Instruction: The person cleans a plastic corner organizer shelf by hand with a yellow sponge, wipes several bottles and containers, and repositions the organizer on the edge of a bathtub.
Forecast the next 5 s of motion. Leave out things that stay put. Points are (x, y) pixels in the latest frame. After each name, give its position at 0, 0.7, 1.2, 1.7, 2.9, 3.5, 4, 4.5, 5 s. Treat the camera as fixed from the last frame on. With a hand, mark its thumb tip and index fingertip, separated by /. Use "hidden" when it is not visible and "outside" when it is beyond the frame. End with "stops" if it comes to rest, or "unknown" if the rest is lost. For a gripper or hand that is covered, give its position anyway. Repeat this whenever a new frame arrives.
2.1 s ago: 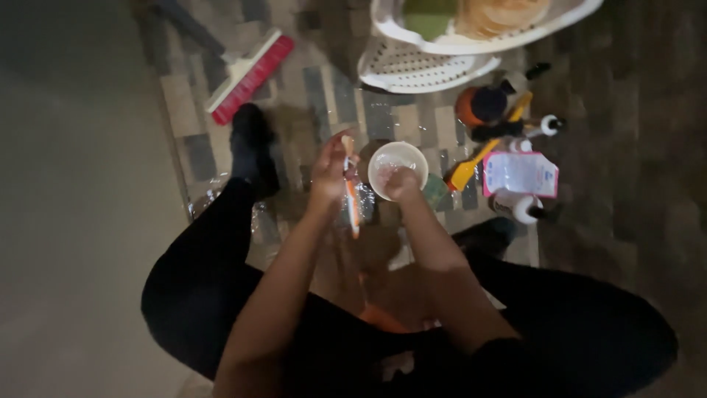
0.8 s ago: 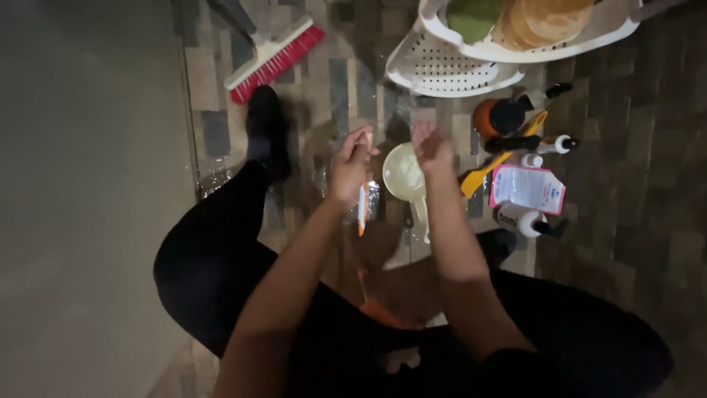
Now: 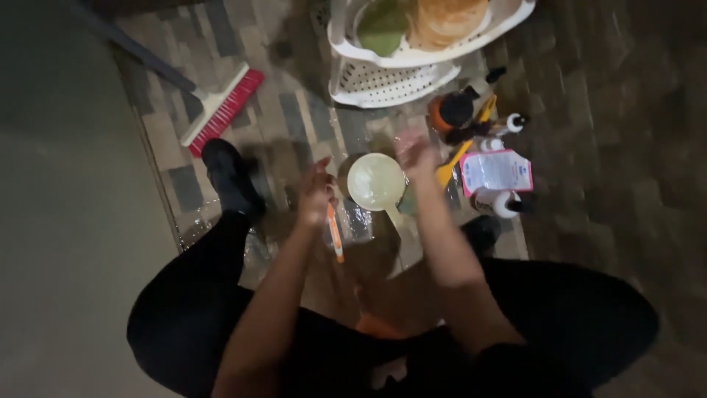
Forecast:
orange and white toothbrush: (333, 221) (339, 220) (332, 218) (331, 222) (409, 199) (503, 118) (451, 64) (467, 53) (465, 60)
left hand: (322, 167)/(329, 162) (329, 175)/(328, 157) (314, 165)/(319, 159) (314, 166)/(319, 162) (350, 139)/(368, 152) (417, 137)/(418, 122) (457, 75)/(462, 61) (475, 27)/(474, 22) (470, 27)/(471, 21)
right hand: (417, 131)/(415, 133) (400, 121)/(394, 118) (367, 166)/(362, 164) (369, 166)/(363, 162) (423, 214)/(413, 207) (505, 120)/(499, 113) (447, 84)/(453, 79) (457, 65)/(458, 63) (445, 77)/(466, 61)

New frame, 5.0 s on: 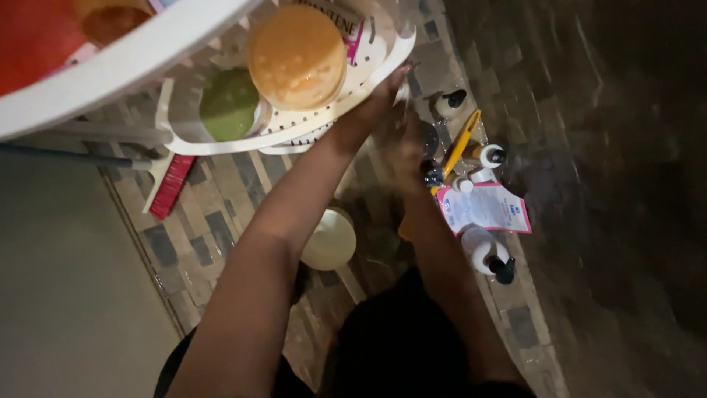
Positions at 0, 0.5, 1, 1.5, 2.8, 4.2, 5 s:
orange and white toothbrush: (404, 99) (389, 137) (386, 126) (371, 136) (357, 158) (374, 201) (272, 177)
left hand: (404, 57)/(408, 46) (392, 89)/(401, 77) (379, 106)/(384, 80) (384, 99)/(392, 89) (388, 98)/(395, 83) (318, 175)/(318, 172) (266, 134)/(261, 113)
right hand: (382, 124)/(405, 101) (385, 146)/(397, 136) (380, 131)/(387, 118) (370, 138)/(373, 131) (358, 144)/(361, 138) (384, 213)/(375, 195) (290, 189)/(276, 178)

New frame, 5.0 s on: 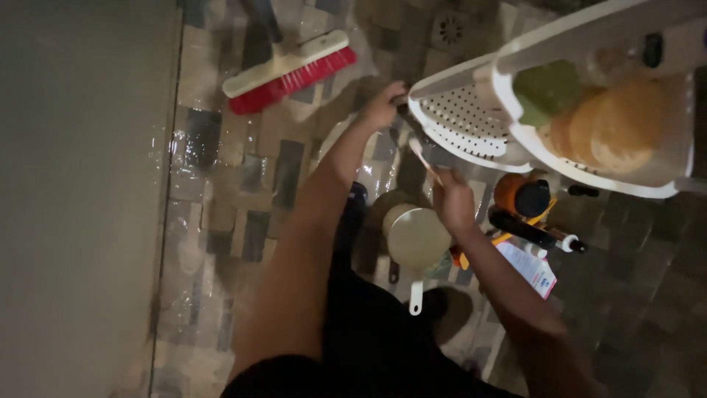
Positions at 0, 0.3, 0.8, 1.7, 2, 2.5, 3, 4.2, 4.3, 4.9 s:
orange and white toothbrush: (426, 164) (409, 122) (399, 111) (398, 101) (400, 115) (403, 109) (409, 137) (416, 127) (419, 115) (416, 117)
left hand: (391, 102)/(407, 81) (376, 96)/(387, 65) (373, 103)/(377, 79) (358, 116)/(366, 93) (356, 114)/(365, 93) (357, 120)/(365, 99) (357, 117)/(364, 100) (453, 84)/(455, 65) (455, 82)/(454, 69) (445, 81)/(448, 66)
right hand: (439, 185)/(432, 168) (411, 140)/(411, 119) (407, 134)/(405, 121) (405, 113)/(403, 103) (408, 131)/(404, 114) (404, 131)/(403, 116) (416, 153)/(415, 141) (414, 133)/(415, 132) (417, 120)/(419, 119) (412, 125)/(415, 116)

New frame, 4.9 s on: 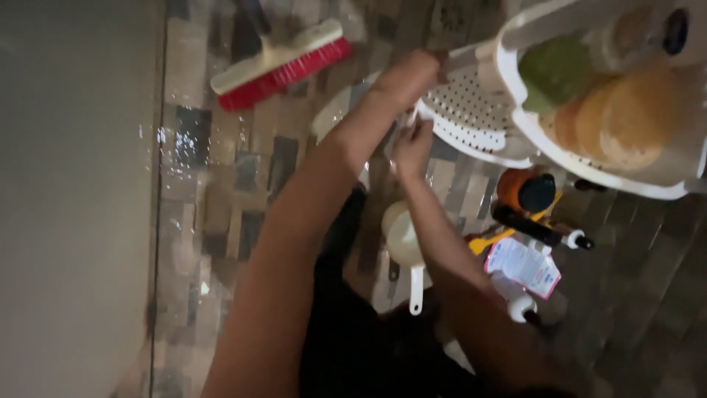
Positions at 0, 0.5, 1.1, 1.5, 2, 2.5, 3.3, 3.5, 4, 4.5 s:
orange and white toothbrush: (412, 119) (414, 140) (427, 144) (435, 120) (433, 108) (430, 89) (407, 104) (413, 110) (422, 134) (420, 142)
left hand: (442, 82)/(444, 66) (434, 85)/(441, 68) (424, 91)/(423, 86) (400, 99)/(412, 77) (393, 103)/(410, 79) (390, 116)/(405, 83) (369, 113)/(371, 85) (368, 114)/(372, 86) (375, 117)/(382, 88) (375, 121)/(384, 93)
right hand: (408, 127)/(412, 118) (413, 159)/(413, 156) (427, 159)/(427, 159) (435, 138)/(435, 138) (450, 125)/(450, 117) (406, 130)/(418, 109) (394, 127)/(401, 113) (414, 139)/(418, 113) (428, 167)/(426, 147) (429, 170)/(427, 148)

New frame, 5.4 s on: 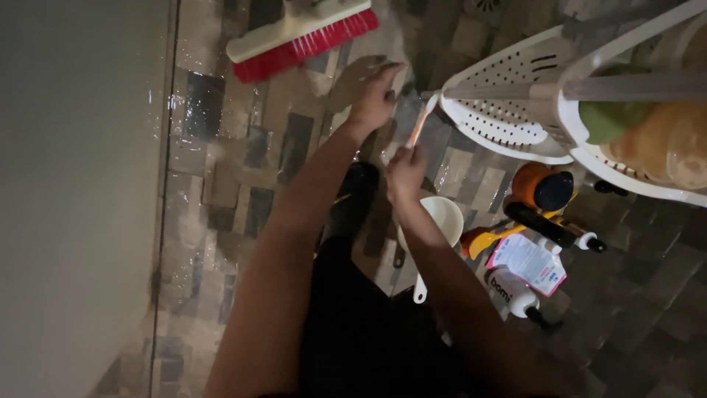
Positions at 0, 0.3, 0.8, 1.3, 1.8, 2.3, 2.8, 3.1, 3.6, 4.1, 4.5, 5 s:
orange and white toothbrush: (420, 124) (480, 128) (465, 126) (461, 154) (466, 138) (450, 129) (503, 200) (480, 199) stops
cream plastic water dipper: (433, 226) (433, 226) (433, 226) (433, 226) (433, 226) (433, 226) (433, 226) (433, 226) (466, 201) (427, 162) (369, 101) (359, 90)
yellow and green sponge: (450, 255) (450, 255) (450, 255) (450, 255) (450, 255) (450, 255) (450, 255) (450, 255) (450, 255) (450, 255) (446, 245) (436, 215)
left hand: (391, 93)/(403, 66) (406, 96)/(426, 66) (414, 96)/(438, 66) (500, 100)/(511, 81) (510, 109)/(520, 91) (497, 105)/(504, 87) (450, 108)/(449, 78) (431, 125)/(430, 114) (442, 133)/(447, 114) (414, 134)/(409, 129) (339, 80)/(330, 66) (381, 71)/(379, 52)
right hand: (404, 146)/(402, 142) (476, 163)/(479, 146) (470, 154)/(473, 137) (458, 151)/(448, 151) (455, 134)/(439, 149) (437, 140)/(430, 143) (485, 212)/(485, 207) (448, 242)/(438, 231) (447, 242)/(446, 240) (420, 216)/(412, 214) (428, 227)/(455, 231) (445, 212)/(441, 210)

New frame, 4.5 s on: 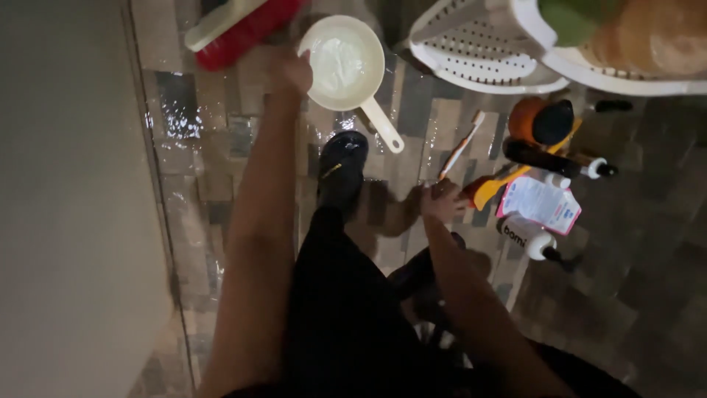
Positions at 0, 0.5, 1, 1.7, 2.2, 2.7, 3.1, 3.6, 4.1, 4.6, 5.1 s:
cream plastic water dipper: (341, 64) (319, 46) stops
yellow and green sponge: (447, 199) (429, 169) (418, 77) (444, 101) (457, 80) (495, 128) (472, 125) outside hidden hidden hidden
white plastic tiered corner organizer: (574, 42) (574, 42) (574, 42) (574, 42) (605, 43) (571, 40) outside outside outside outside outside
left hand: (306, 48)/(295, 34) (340, 23)/(333, 3) (442, 43)/(445, 31) (441, 49)/(438, 36) (451, 69)/(447, 52) (438, 67)/(435, 41) (465, 128)/(449, 116) (469, 100)/(470, 23) (477, 51)/(470, 23) (510, 55)/(513, 19) (569, 82)/(557, 42)
right hand: (427, 184)/(455, 184) (439, 165)/(436, 163) (410, 77)/(413, 61) (463, 106)/(455, 104) (462, 83)/(464, 69) (500, 134)/(503, 122) (471, 125)/(461, 116) outside (705, 32)/outside (700, 21)/outside outside

